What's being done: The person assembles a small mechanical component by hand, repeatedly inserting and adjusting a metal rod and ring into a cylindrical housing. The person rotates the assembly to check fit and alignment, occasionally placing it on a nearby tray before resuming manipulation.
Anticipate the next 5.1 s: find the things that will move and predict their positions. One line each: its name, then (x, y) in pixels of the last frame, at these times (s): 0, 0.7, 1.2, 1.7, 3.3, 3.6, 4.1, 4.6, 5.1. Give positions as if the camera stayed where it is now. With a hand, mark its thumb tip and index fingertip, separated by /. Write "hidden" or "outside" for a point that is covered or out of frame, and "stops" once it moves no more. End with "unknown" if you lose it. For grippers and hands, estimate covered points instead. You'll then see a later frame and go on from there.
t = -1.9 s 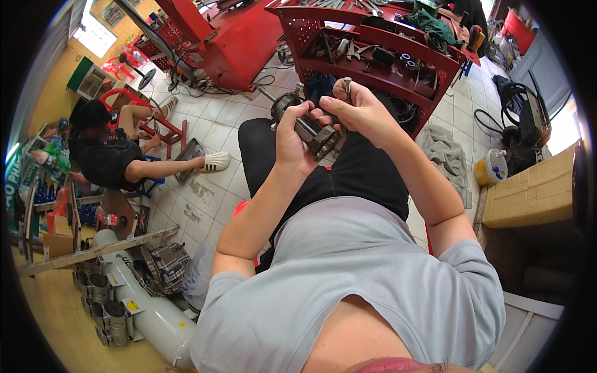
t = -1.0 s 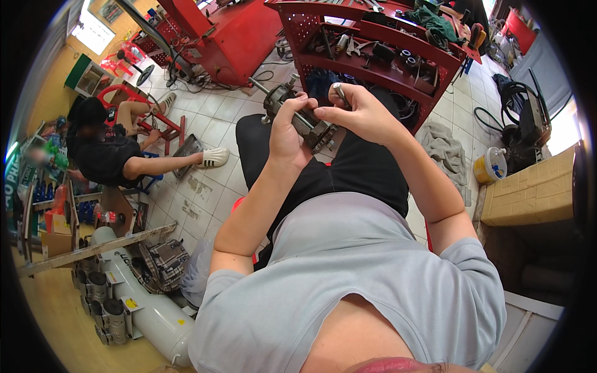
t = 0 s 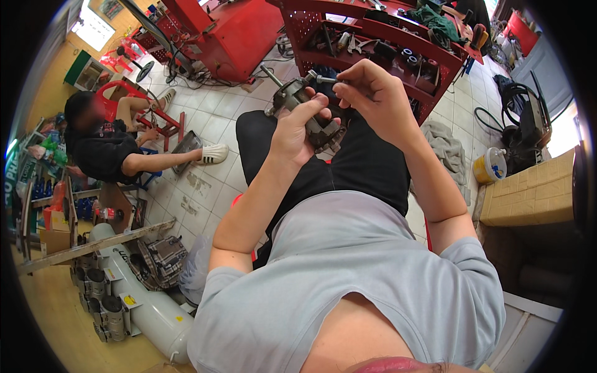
silver bolt with nut: (328, 80) (323, 86) (322, 89) (320, 88) (325, 97) (325, 97) (329, 94) stops
left hand: (317, 96)/(314, 93) (309, 90)/(312, 94) (304, 89)/(308, 92) (302, 92)/(298, 87) (311, 96)/(306, 89) stops
right hand: (338, 90)/(340, 82) (335, 90)/(336, 86) (334, 90)/(333, 88) (332, 89)/(331, 84) (337, 104)/(323, 93) (337, 105)/(327, 98) (337, 98)/(327, 78) (342, 94)/(323, 85) (347, 90)/(330, 89)

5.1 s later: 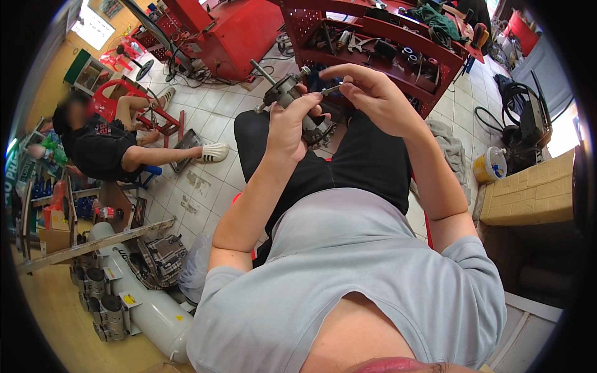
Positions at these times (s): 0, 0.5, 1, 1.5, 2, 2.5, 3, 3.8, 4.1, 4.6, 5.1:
silver bolt with nut: (330, 90) (330, 92) (329, 90) (328, 91) (328, 89) (327, 89) (328, 89) (329, 86) (318, 90) (269, 336) (222, 352)
left hand: (313, 96)/(304, 89) (314, 96)/(305, 89) (311, 96)/(302, 89) (311, 96)/(302, 89) (309, 96)/(302, 89) (310, 95)/(303, 89) (308, 95)/(302, 89) (274, 89)/(305, 82) (268, 88)/(304, 90) (259, 92)/(298, 91) (262, 91)/(301, 92)
right hand: (346, 89)/(329, 88) (345, 89)/(327, 83) (342, 90)/(322, 83) (344, 91)/(325, 87) (341, 88)/(328, 86) (343, 91)/(329, 86) (339, 91)/(325, 81) (339, 90)/(332, 84) (334, 101)/(327, 93) (343, 304)/(300, 264) (331, 345)/(255, 297)

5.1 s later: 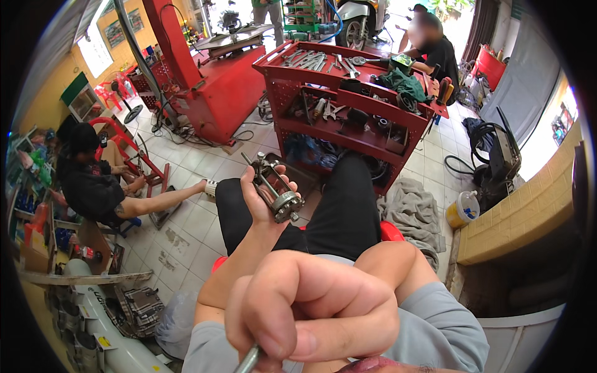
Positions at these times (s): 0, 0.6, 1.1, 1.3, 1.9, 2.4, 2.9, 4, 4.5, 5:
cylindrical metal puller housing: (275, 190) (273, 190) (272, 186) (267, 176) (276, 178) (280, 181) (286, 179) (309, 161) (307, 165) (298, 170)
silver bolt with nut: (249, 360) (239, 344) (256, 233) (260, 212) (266, 180) (281, 173) hidden hidden hidden hidden
left hand: (246, 167)/(281, 169) (242, 168)/(282, 168) (233, 174)/(280, 167) (250, 176)/(277, 173) (247, 166)/(279, 167) (253, 164)/(280, 165) (255, 162)/(283, 163) (280, 166)/(283, 162) (285, 160)/(287, 157) (285, 162)/(285, 161)
right hand: (310, 348)/(266, 329) (285, 312)/(248, 300) (285, 185)/(287, 175) (265, 193)/(276, 186) (277, 189)/(273, 179) (287, 184)/(281, 177) (286, 182)/(289, 180) (307, 156)/(308, 156) (304, 160)/(305, 159) (297, 170)/(299, 169)

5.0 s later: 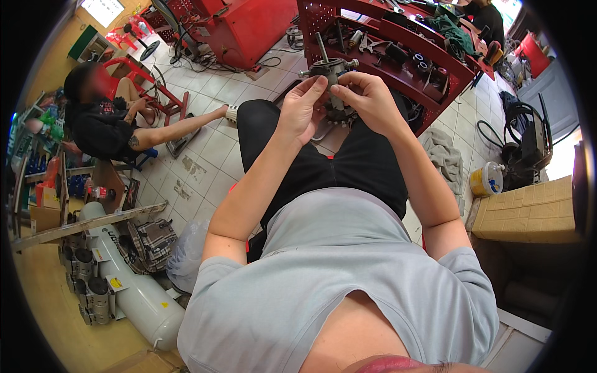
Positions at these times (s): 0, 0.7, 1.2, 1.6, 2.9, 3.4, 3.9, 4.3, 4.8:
left hand: (320, 79)/(321, 79) (325, 83)/(327, 76) (326, 83)/(327, 76) (324, 82)/(321, 80) (331, 89)/(332, 79) (328, 86)/(328, 79) stops
right hand: (333, 89)/(336, 90) (334, 91)/(337, 92) (334, 91)/(337, 92) (339, 96)/(340, 90) (344, 88)/(363, 94) (350, 89)/(357, 79) (350, 84)/(339, 85) (350, 82)/(347, 86) (351, 77)/(345, 77)

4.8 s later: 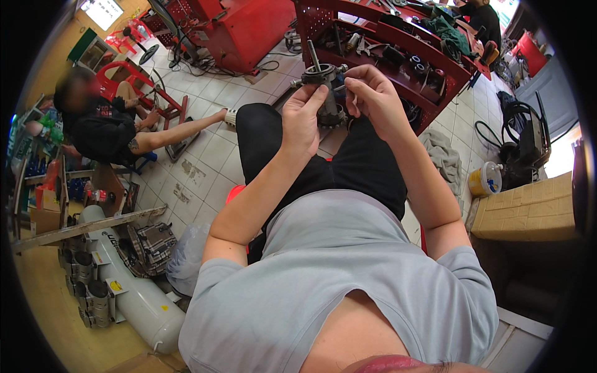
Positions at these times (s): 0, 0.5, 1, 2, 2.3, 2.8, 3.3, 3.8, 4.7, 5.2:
left hand: (323, 88)/(328, 82) (323, 89)/(327, 87) (325, 88)/(331, 86) (330, 94)/(336, 93) (329, 94)/(335, 92) (330, 94)/(336, 91) (329, 94)/(334, 90) (331, 95)/(335, 90) (333, 102)/(336, 97) (330, 97)/(331, 93)
right hand: (347, 80)/(342, 79) (345, 92)/(342, 83) (340, 97)/(340, 88) (337, 99)/(355, 98) (343, 103)/(349, 94) (345, 103)/(353, 95) (337, 101)/(349, 96) (339, 102)/(354, 101) (336, 102)/(354, 113) (343, 101)/(362, 105)

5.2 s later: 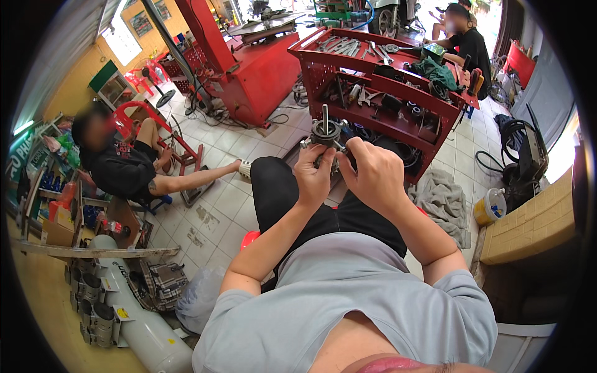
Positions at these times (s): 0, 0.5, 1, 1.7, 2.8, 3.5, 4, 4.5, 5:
silver bolt with nut: (340, 147) (340, 145) (341, 146) (341, 149) (341, 162) stops
left hand: (331, 151)/(332, 147) (333, 150)/(331, 144) (331, 150)/(330, 145) (331, 150)/(330, 144) (327, 158)/(327, 153) (326, 159)/(329, 158) stops
right hand: (341, 154)/(357, 157) (345, 156)/(358, 151) (341, 155)/(359, 152) (341, 156)/(356, 154) (338, 174)/(350, 161) stops

